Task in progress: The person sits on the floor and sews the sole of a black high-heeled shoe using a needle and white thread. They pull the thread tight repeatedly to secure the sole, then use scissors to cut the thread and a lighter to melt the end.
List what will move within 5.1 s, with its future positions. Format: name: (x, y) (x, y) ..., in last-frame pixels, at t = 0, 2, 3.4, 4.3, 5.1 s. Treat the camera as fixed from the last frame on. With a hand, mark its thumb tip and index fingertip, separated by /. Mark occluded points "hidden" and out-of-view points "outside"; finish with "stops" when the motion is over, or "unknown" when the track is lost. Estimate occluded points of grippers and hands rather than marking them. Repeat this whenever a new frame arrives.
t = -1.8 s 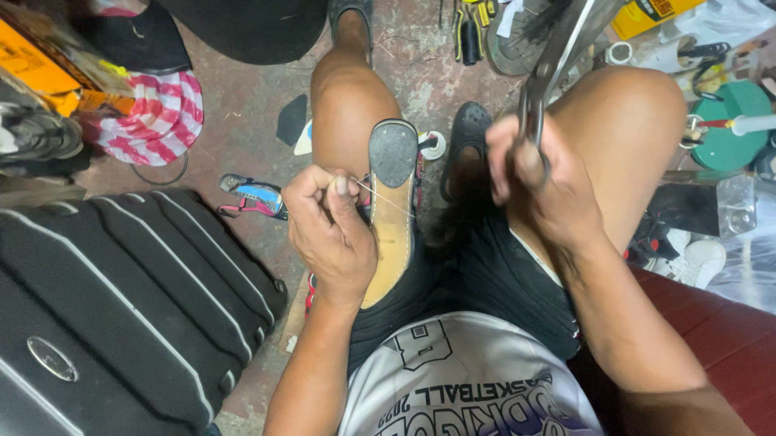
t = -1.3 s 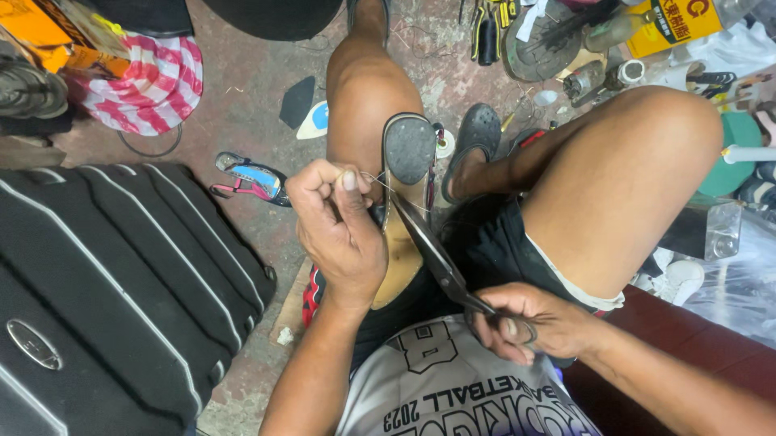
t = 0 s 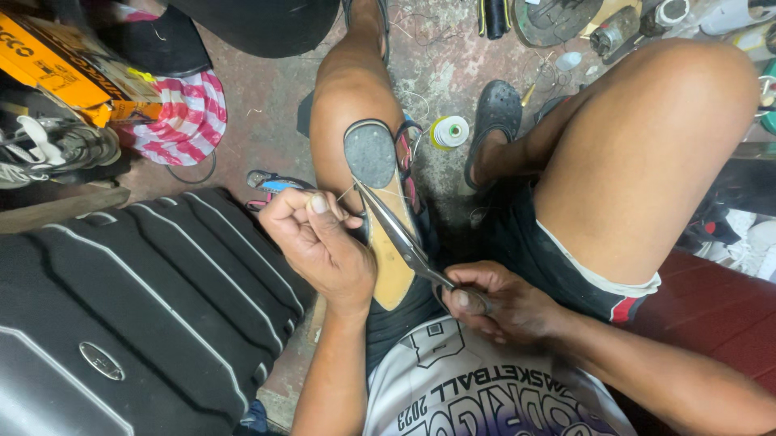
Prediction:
black high-heeled shoe with tan sole: (383, 218) (373, 58) (532, 52) (496, 62) (522, 65)
large metal scissors: (417, 258) (539, 171) hidden hidden hidden
red lighter: hidden (540, 113) (602, 54) outside (546, 66)
white thread: (346, 193) (417, 22) hidden (635, 10) hidden
left hand: (316, 199)/(313, 198) (422, 1)/outside outside outside outside
right hand: (453, 294)/(466, 314) (527, 193)/(537, 188) (586, 50)/outside outside (534, 64)/(554, 34)

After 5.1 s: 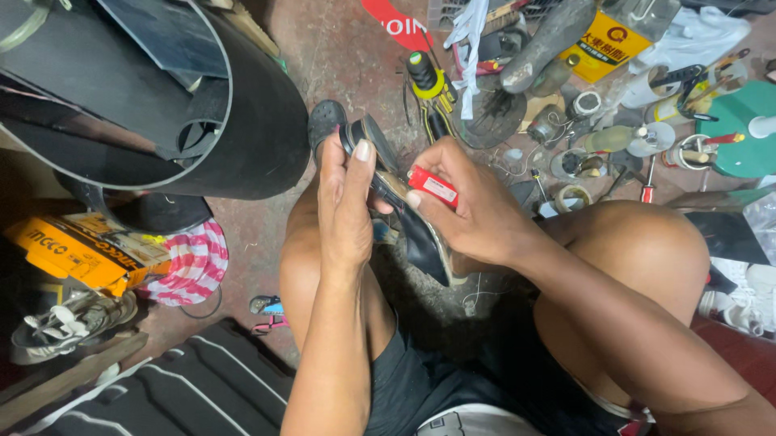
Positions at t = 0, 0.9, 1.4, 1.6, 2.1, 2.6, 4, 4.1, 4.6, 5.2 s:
black high-heeled shoe with tan sole: (398, 203) (399, 191) (400, 192) (401, 193) (378, 229) (377, 226) (364, 205) (366, 197) (369, 150) (299, 165)
red lighter: (433, 187) (423, 173) (403, 174) (404, 176) (437, 171) (432, 185) (426, 184) (428, 176) (430, 147) (489, 83)
left hand: (363, 145)/(373, 145) (381, 146)/(377, 156) (385, 149)/(376, 154) (385, 151)/(377, 157) (306, 150)/(378, 138) (304, 152)/(379, 144) (288, 138)/(356, 122) (299, 138)/(347, 127) (333, 167)/(326, 134) (269, 173)/(288, 161)
right hand: (411, 197)/(422, 170) (407, 170)/(426, 180) (413, 167)/(420, 175) (414, 168)/(421, 175) (455, 161)/(433, 185) (416, 194)/(431, 196) (400, 222)/(417, 203) (402, 215)/(425, 195) (398, 181)/(422, 165) (472, 107)/(466, 90)

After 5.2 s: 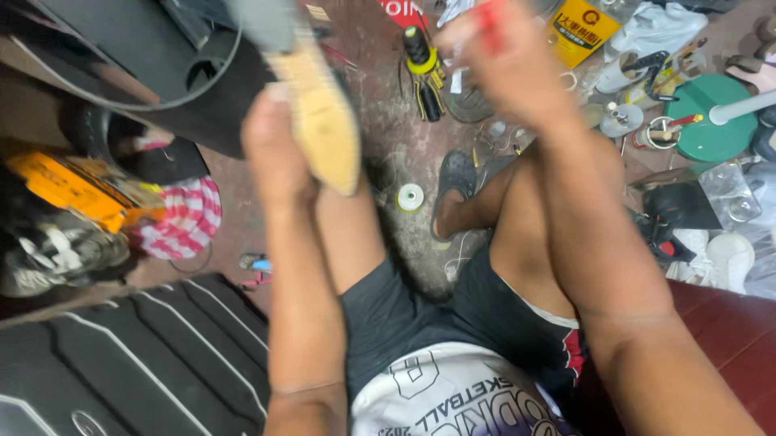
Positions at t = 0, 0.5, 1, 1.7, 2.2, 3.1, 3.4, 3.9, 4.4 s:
black high-heeled shoe with tan sole: (309, 91) (284, 233) (266, 241) (311, 232) (343, 247) (317, 173) (314, 120) (341, 108) (342, 149)
red lighter: (490, 27) (627, 82) (579, 69) (435, 118) (382, 155) (442, 92) (434, 119) (433, 130) (432, 136)
left hand: (281, 95)/(300, 86) (296, 247)/(286, 225) (257, 240)/(270, 226) (290, 230)/(313, 227) (323, 238)/(352, 245) (361, 199)/(309, 119) (342, 158)/(337, 100) (298, 121)/(240, 49) (274, 151)/(246, 120)
right hand: (473, 44)/(469, 30) (639, 63)/(622, 88) (571, 74)/(567, 88) (400, 135)/(405, 122) (365, 206)/(364, 169) (418, 119)/(430, 97) (406, 162)/(423, 123) (405, 173)/(424, 139) (406, 179)/(420, 146)

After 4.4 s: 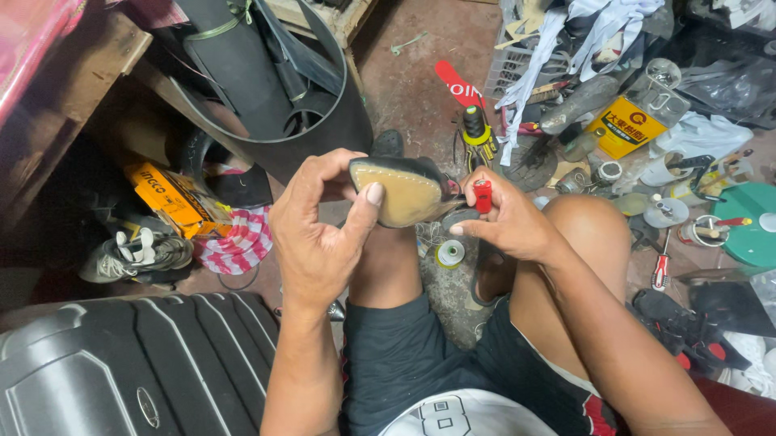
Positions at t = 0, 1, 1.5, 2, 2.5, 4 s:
black high-heeled shoe with tan sole: (412, 194) (376, 155) (393, 142) (391, 138) (377, 157) (370, 167)
red lighter: (483, 196) (441, 200) (443, 184) (448, 192) (453, 199) (457, 217)
left hand: (374, 183)/(360, 158) (371, 179)/(387, 147) (376, 152)/(369, 152) (358, 155)/(350, 165) (350, 166)/(358, 173) (326, 188)/(340, 163)
right hand: (456, 230)/(472, 204) (431, 236)/(431, 211) (454, 189)/(411, 186) (476, 169)/(429, 183) (416, 221)/(442, 192) (409, 240)/(452, 203)

